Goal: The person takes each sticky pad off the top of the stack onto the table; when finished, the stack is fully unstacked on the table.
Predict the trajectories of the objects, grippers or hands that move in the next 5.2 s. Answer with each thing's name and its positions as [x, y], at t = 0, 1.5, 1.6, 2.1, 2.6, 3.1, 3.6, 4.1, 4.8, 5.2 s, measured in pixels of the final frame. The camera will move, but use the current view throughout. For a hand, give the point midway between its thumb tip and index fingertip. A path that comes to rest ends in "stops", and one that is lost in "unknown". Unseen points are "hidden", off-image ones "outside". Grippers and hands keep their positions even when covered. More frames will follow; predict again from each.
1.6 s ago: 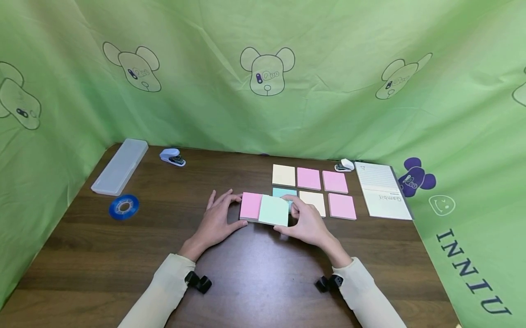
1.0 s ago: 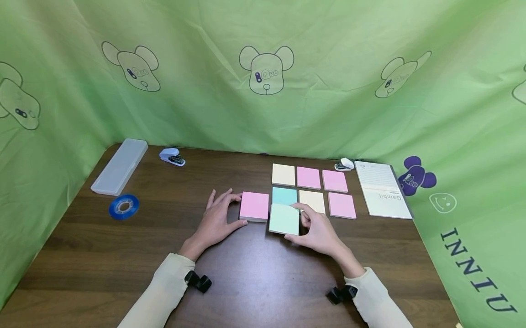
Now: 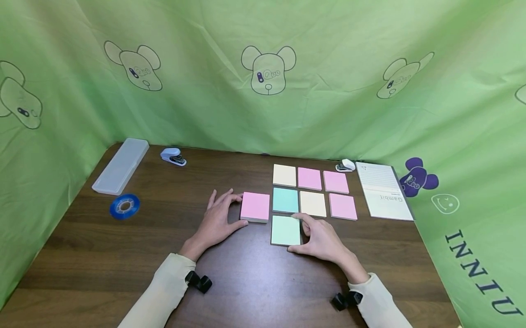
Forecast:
pink sticky pad: [256, 206] [256, 206] [256, 206] [256, 206] [256, 206] [255, 206] [255, 205] [256, 204] [265, 206] [273, 208]
right hand: [294, 235] [284, 224] [283, 221] [272, 212] [264, 207] [263, 210] [263, 210] [264, 208] [274, 209] [281, 211]

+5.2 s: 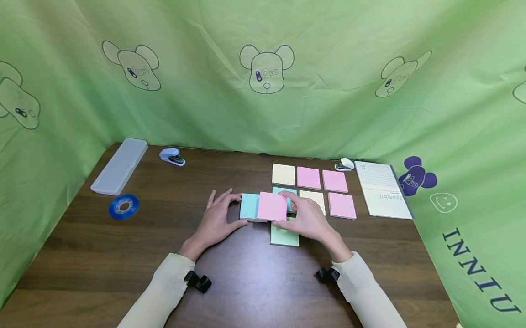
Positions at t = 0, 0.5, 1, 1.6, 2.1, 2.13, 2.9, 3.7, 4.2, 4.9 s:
pink sticky pad: [272, 207] [282, 211] [295, 217] [309, 223] [314, 227] [315, 228] [316, 232] [315, 233] [312, 237] [312, 237]
right hand: [280, 210] [291, 214] [303, 221] [317, 228] [323, 232] [323, 232] [324, 237] [323, 238] [320, 235] [301, 219]

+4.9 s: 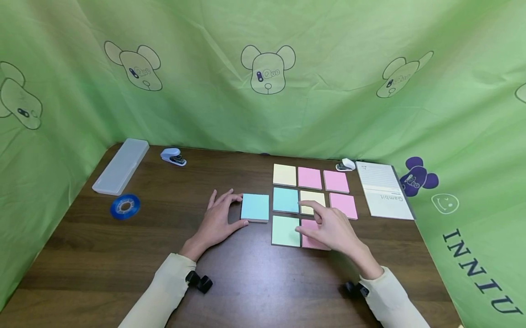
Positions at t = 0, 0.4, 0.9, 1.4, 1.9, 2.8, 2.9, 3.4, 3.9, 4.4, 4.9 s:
blue sticky pad: [255, 207] [255, 207] [255, 207] [255, 207] [255, 206] [256, 206] [257, 205] [260, 196] [260, 184] [259, 180] [257, 179]
right hand: [302, 219] [288, 211] [273, 205] [265, 208] [265, 209] [265, 209] [266, 208] [269, 199] [269, 187] [267, 182] [265, 179]

